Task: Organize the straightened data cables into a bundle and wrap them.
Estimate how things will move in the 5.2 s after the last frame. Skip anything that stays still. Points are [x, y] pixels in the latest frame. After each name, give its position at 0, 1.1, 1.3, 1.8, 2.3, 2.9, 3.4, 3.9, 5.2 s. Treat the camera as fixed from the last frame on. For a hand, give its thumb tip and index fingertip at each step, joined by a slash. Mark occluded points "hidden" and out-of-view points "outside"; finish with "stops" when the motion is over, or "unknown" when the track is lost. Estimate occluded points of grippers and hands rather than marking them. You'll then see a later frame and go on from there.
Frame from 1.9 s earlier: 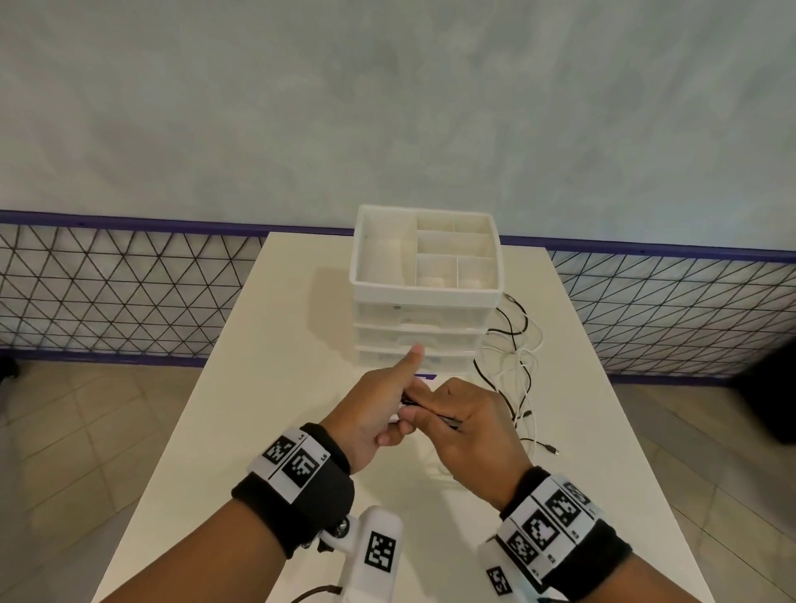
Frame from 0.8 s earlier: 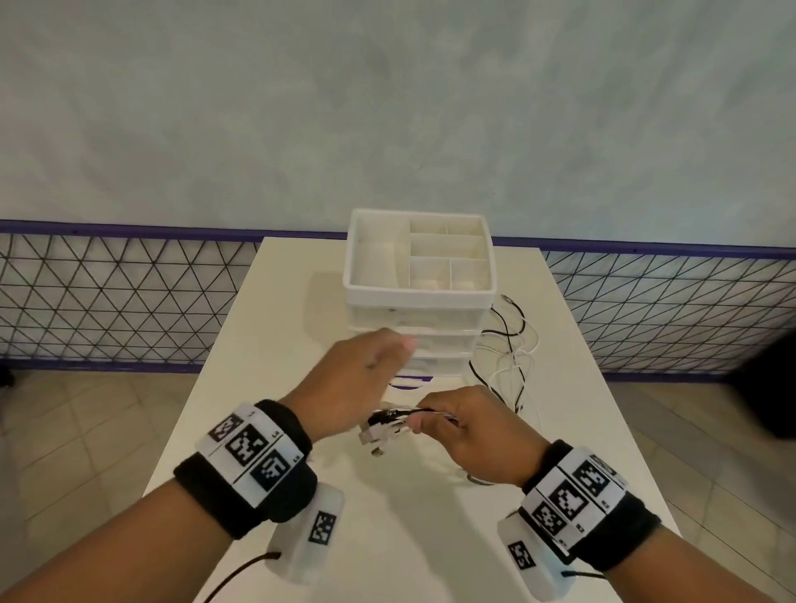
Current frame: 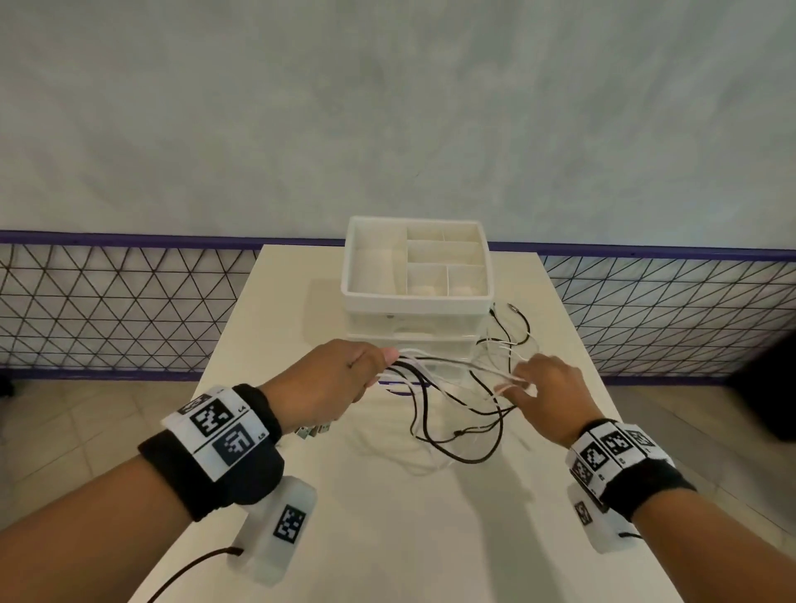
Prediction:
bundle of black and white data cables: [442, 385] [412, 359] [394, 362] [393, 359] [382, 289] [374, 374] [391, 378] [362, 325] [384, 395]
left hand: [397, 349]/[363, 381] [410, 311]/[386, 358] [407, 385]/[373, 400] [382, 346]/[340, 382] [423, 263]/[436, 307] [378, 275]/[361, 331] [440, 409]/[415, 405] [406, 311]/[378, 340] [433, 365]/[439, 407]
right hand: [497, 389]/[512, 395] [383, 380]/[378, 301] [386, 376]/[366, 338] [421, 356]/[399, 340] [411, 298]/[385, 297] [426, 366]/[431, 384] [400, 370]/[387, 355] [450, 303]/[428, 301] [406, 416]/[386, 423]

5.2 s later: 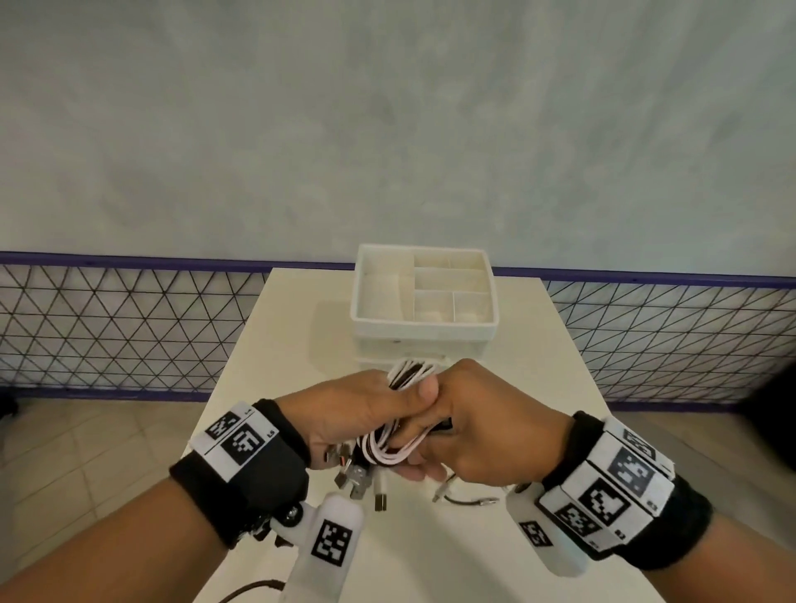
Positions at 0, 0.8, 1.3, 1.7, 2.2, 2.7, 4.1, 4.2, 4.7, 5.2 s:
bundle of black and white data cables: [396, 423] [382, 387] [384, 359] [374, 367] [366, 400] [391, 423] [367, 387] [362, 387] [377, 373] [373, 368]
left hand: [445, 395]/[448, 436] [421, 411]/[425, 405] [426, 342]/[410, 368] [382, 303]/[396, 343] [423, 355]/[386, 391] [424, 444]/[416, 435] [393, 343]/[389, 364] [391, 341]/[384, 365] [420, 367]/[410, 381] [401, 323]/[405, 332]
right hand: [416, 443]/[397, 451] [441, 389]/[433, 394] [453, 329]/[434, 300] [400, 393]/[395, 346] [426, 441]/[432, 440] [440, 392]/[439, 377] [419, 404]/[398, 370] [436, 406]/[421, 392] [429, 332]/[413, 336] [407, 376]/[388, 381]

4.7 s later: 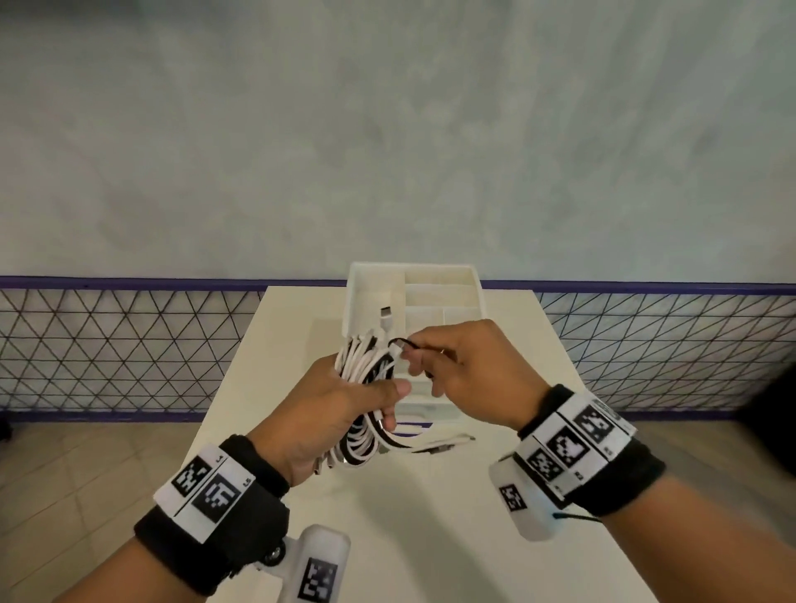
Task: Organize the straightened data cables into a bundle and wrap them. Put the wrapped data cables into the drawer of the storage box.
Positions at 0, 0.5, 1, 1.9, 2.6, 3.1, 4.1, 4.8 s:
bundle of black and white data cables: [364, 392] [360, 387] [378, 393] [382, 384] [373, 389] [394, 424] [397, 419] [444, 389]
left hand: [406, 384]/[396, 399] [387, 342]/[391, 351] [416, 372]/[412, 366] [414, 398]/[407, 392] [415, 370]/[400, 366] [406, 383]/[404, 381] [383, 400]/[393, 390] [411, 409]/[410, 420]
right hand: [415, 349]/[400, 353] [393, 394]/[375, 399] [418, 372]/[409, 393] [384, 440]/[364, 375] [371, 445]/[345, 404] [390, 477]/[377, 455] [400, 437]/[393, 398] [451, 414]/[438, 373]

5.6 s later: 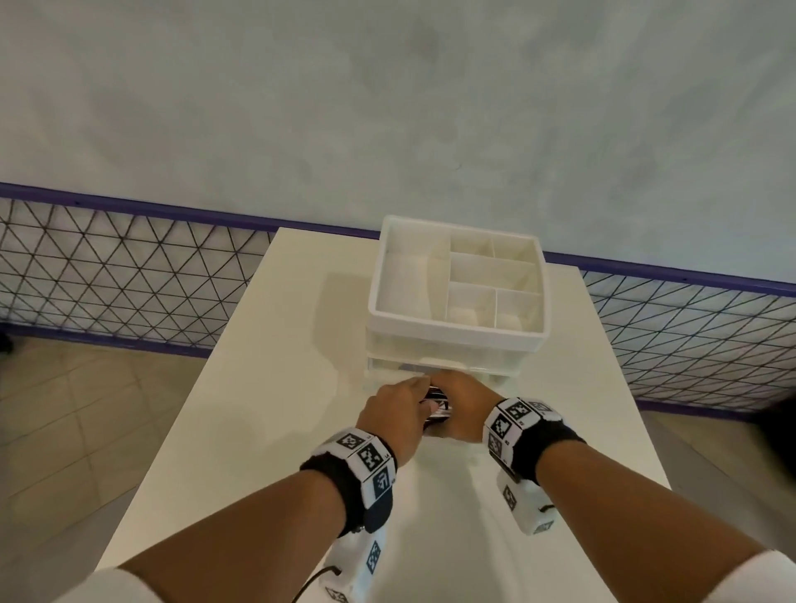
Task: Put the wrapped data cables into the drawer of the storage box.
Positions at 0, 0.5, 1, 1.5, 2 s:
bundle of black and white data cables: [437, 405] [443, 402] [427, 388] [437, 376] [439, 374]
translucent plastic drawer: [429, 429] [429, 429] [429, 429] [433, 398] [444, 385]
left hand: [431, 398]/[434, 381] [423, 407]/[426, 384] [388, 397]/[379, 354] [430, 384]/[446, 354] [446, 404]/[437, 381]
right hand: [417, 437]/[411, 399] [457, 464]/[435, 416] [451, 430]/[438, 405] [457, 428]/[442, 407] [459, 428]/[446, 387]

